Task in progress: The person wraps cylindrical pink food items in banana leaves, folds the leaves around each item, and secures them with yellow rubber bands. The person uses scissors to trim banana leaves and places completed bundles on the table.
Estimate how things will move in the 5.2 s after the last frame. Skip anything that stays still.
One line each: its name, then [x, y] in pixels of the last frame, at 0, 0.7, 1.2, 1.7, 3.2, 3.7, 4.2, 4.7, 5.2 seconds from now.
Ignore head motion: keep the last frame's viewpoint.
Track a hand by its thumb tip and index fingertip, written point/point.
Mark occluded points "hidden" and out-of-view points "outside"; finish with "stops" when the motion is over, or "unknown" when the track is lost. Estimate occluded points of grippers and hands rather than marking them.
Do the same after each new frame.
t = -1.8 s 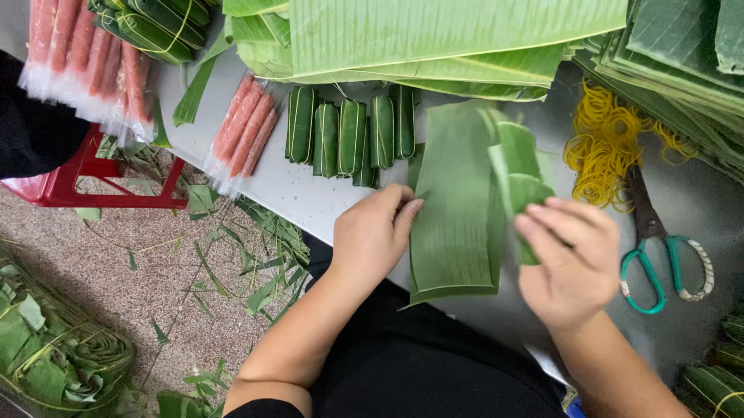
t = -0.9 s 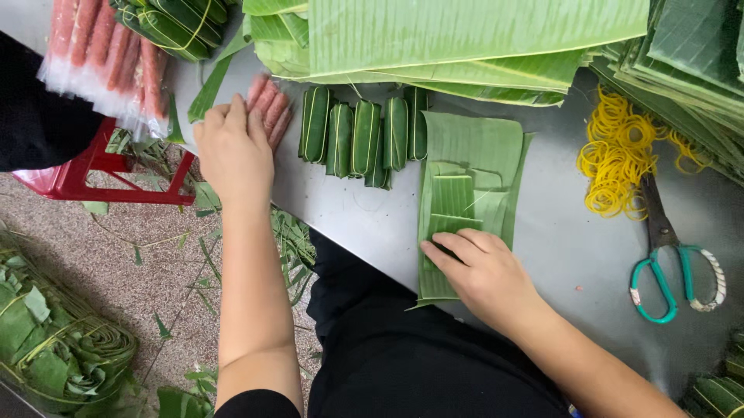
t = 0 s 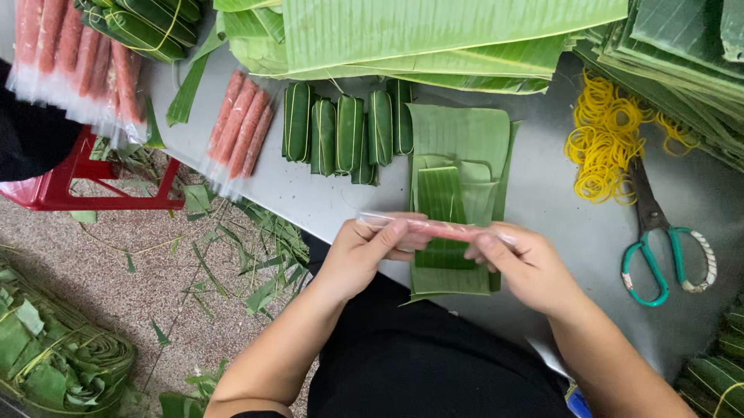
stack of small banana leaf pieces: [448, 200] [447, 207] [443, 197] [435, 188] hidden hidden hidden hidden hidden
banana leaf wrapper: [458, 192] [458, 192] [458, 192] [456, 195] [464, 186] [465, 161] [462, 154] [442, 207] [415, 233]
left hand: [401, 223]/[423, 222] [433, 271]/[433, 236] [437, 247]/[436, 225] [437, 287]/[435, 269] [443, 224]/[446, 200] [447, 196]/[448, 174] [445, 191]/[444, 151] [455, 231]/[448, 185] [435, 247]/[435, 213]
right hand: [482, 239]/[465, 251] [465, 275]/[457, 243] [459, 246]/[455, 218] [456, 223]/[448, 197] [461, 236]/[455, 212] [461, 208]/[460, 182] [472, 196]/[458, 169] [467, 228]/[473, 180] [445, 265]/[446, 226]

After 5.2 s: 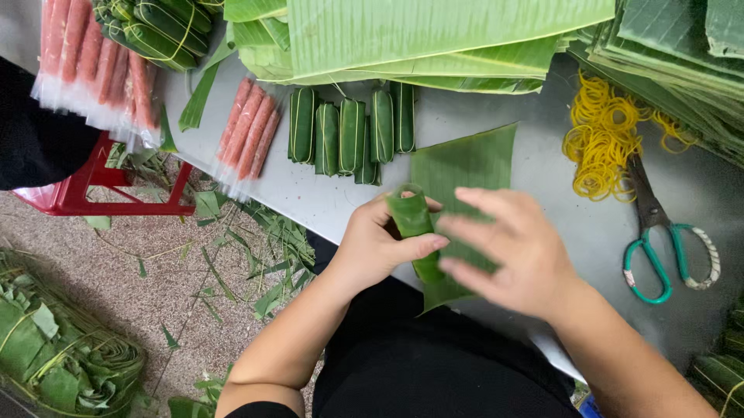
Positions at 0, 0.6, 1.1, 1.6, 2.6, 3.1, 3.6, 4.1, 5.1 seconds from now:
banana leaf wrapper: [416, 230] [458, 251] [449, 256] [457, 257] [472, 258] [452, 254] [447, 245] [411, 207] [424, 256]
yellow rubber band: hidden hidden hidden hidden hidden [560, 151] [462, 225] [419, 244] [446, 254]
left hand: [437, 245]/[437, 212] [440, 312]/[445, 189] [447, 277]/[464, 219] [432, 270]/[477, 248] [466, 298]/[463, 215] [453, 300]/[440, 199] [444, 286]/[437, 197] [394, 233]/[428, 173] [428, 311]/[430, 204]
right hand: [446, 263]/[446, 223] [470, 285]/[471, 222] [440, 283]/[434, 242] [428, 281]/[430, 249] [514, 215]/[472, 221] [565, 159]/[571, 162] [472, 250]/[464, 253] [430, 273]/[436, 262] [448, 240]/[427, 223]

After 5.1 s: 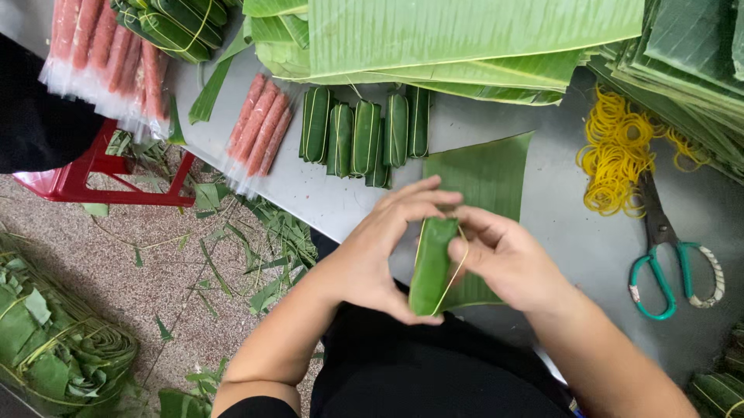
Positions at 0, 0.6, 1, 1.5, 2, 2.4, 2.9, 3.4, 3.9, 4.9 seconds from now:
banana leaf wrapper: [432, 265] [308, 166] [306, 131] hidden hidden hidden hidden hidden hidden hidden
bunch of leaf-wrapped rolls: [364, 134] [364, 134] [353, 145] [403, 179] [481, 200] [491, 189] [455, 228] [453, 227] [451, 233] [346, 288]
yellow rubber band: [456, 265] [311, 146] hidden hidden hidden hidden hidden hidden hidden hidden
left hand: [436, 321]/[445, 214] [328, 173]/[314, 142] [343, 140]/[306, 109] [397, 201]/[386, 129] [493, 215]/[441, 141] [498, 240]/[457, 124] [456, 295]/[436, 181] [456, 278]/[442, 182] [452, 298]/[429, 172] [375, 298]/[303, 271]
right hand: [458, 249]/[435, 231] [399, 151]/[422, 151] [358, 137]/[399, 92] [396, 240]/[435, 95] [482, 231]/[540, 162] [516, 223]/[544, 123] [456, 292]/[497, 163] [449, 271]/[468, 187] [469, 313]/[486, 167] [378, 262]/[313, 233]

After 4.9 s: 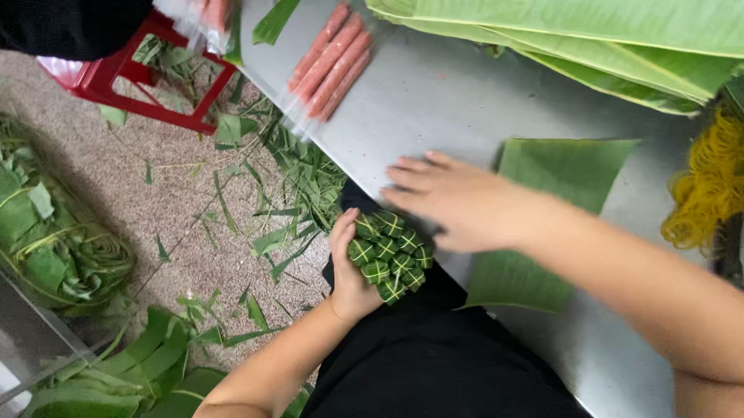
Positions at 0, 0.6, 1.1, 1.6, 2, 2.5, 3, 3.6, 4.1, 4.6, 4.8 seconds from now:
bunch of leaf-wrapped rolls: [389, 253] [392, 259] [390, 251] [394, 243] [395, 241] [394, 238] [395, 237] [401, 224] [394, 245] [377, 239] [411, 242]
yellow rubber band: hidden hidden hidden hidden [690, 168] [666, 149] [610, 165] [375, 233] [376, 230] [398, 283] hidden
left hand: [411, 269]/[351, 226] [412, 274]/[356, 224] [413, 273]/[352, 216] [416, 275]/[362, 207] [421, 273]/[363, 202] [420, 271]/[356, 196] [421, 273]/[356, 196] [405, 266]/[366, 196] [425, 268]/[363, 215] [422, 270]/[344, 217] [451, 292]/[356, 209]
right hand: [433, 233]/[373, 188] [382, 217]/[368, 213] [439, 196]/[427, 182] [718, 219]/[721, 216] [702, 195]/[706, 193] [676, 167]/[692, 166] [631, 169]/[631, 169] [385, 303]/[385, 285] [401, 216]/[396, 208] [435, 251]/[411, 226] [485, 245]/[455, 201]

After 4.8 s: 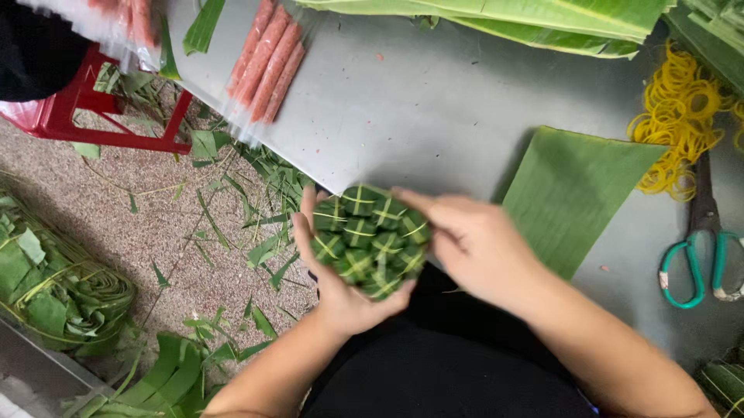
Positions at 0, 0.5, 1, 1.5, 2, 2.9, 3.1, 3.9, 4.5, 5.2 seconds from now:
dark green banana leaf sheet: [570, 197] [570, 197] [570, 197] [570, 197] [570, 197] [521, 189] [505, 176] stops
bunch of leaf-wrapped rolls: [369, 239] [435, 217] [424, 191] outside outside outside outside hidden hidden hidden
bunch of sleeved pink meat sticks: [105, 21] [105, 21] [105, 21] [105, 21] [105, 21] outside outside [83, 29] [231, 17] [251, 29]
large banana leaf: [558, 7] [558, 7] [558, 7] [558, 7] [558, 7] [558, 7] [558, 7] [558, 7] [558, 7] outside
left hand: [409, 283]/[300, 216] [433, 248]/[417, 174] [430, 233]/[405, 150] outside outside [142, 6]/outside outside [87, 54]/[109, 44] [229, 21]/outside [326, 126]/[329, 97]
right hand: [438, 232]/[400, 193] [454, 271]/[458, 165] [459, 239]/[470, 136] [495, 215]/[490, 165] [496, 211]/[490, 175] [440, 184]/[457, 128] [363, 173]/[357, 133] [112, 111]/[173, 24] [272, 122]/[289, 58] outside

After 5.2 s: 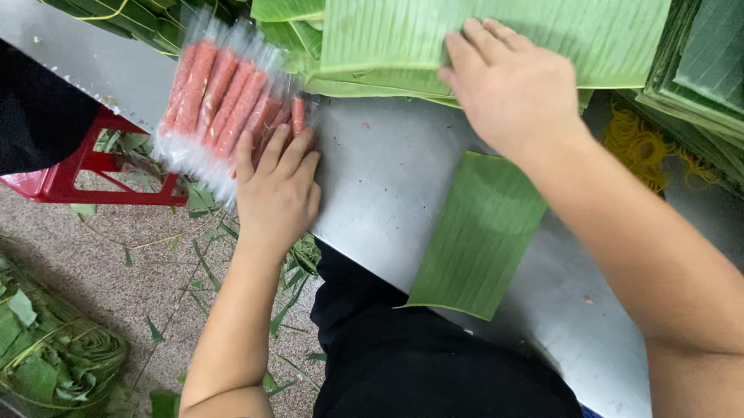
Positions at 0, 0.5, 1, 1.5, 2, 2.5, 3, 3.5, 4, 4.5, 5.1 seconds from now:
large banana leaf: [494, 37] [641, 39] [447, 78] [648, 99] [468, 117] [606, 37] [562, 53] [562, 53] [562, 53] [562, 53] [468, 87]
torn banana leaf strips: hidden hidden hidden [195, 133] [349, 145] [120, 238] [468, 269] [463, 291] [490, 282] [475, 235] [476, 234]
left hand: [312, 178]/[314, 152] [425, 238]/[418, 175] [338, 147]/[338, 107] [238, 107]/[215, 86] [391, 139]/[411, 127] outside [424, 199]/[468, 208] [467, 268]/[480, 262] [478, 295]/[473, 275] [428, 211]/[428, 165] [323, 254]/[311, 252]
right hand: [448, 66]/[462, 39] [637, 93]/[656, 73] [576, 141]/[599, 106] [699, 141]/[650, 113] [552, 157]/[539, 184] [593, 28]/[570, 84] [461, 327]/[446, 280] [479, 315]/[481, 295] [507, 288]/[501, 269] [461, 279]/[444, 255] [462, 277]/[444, 253]

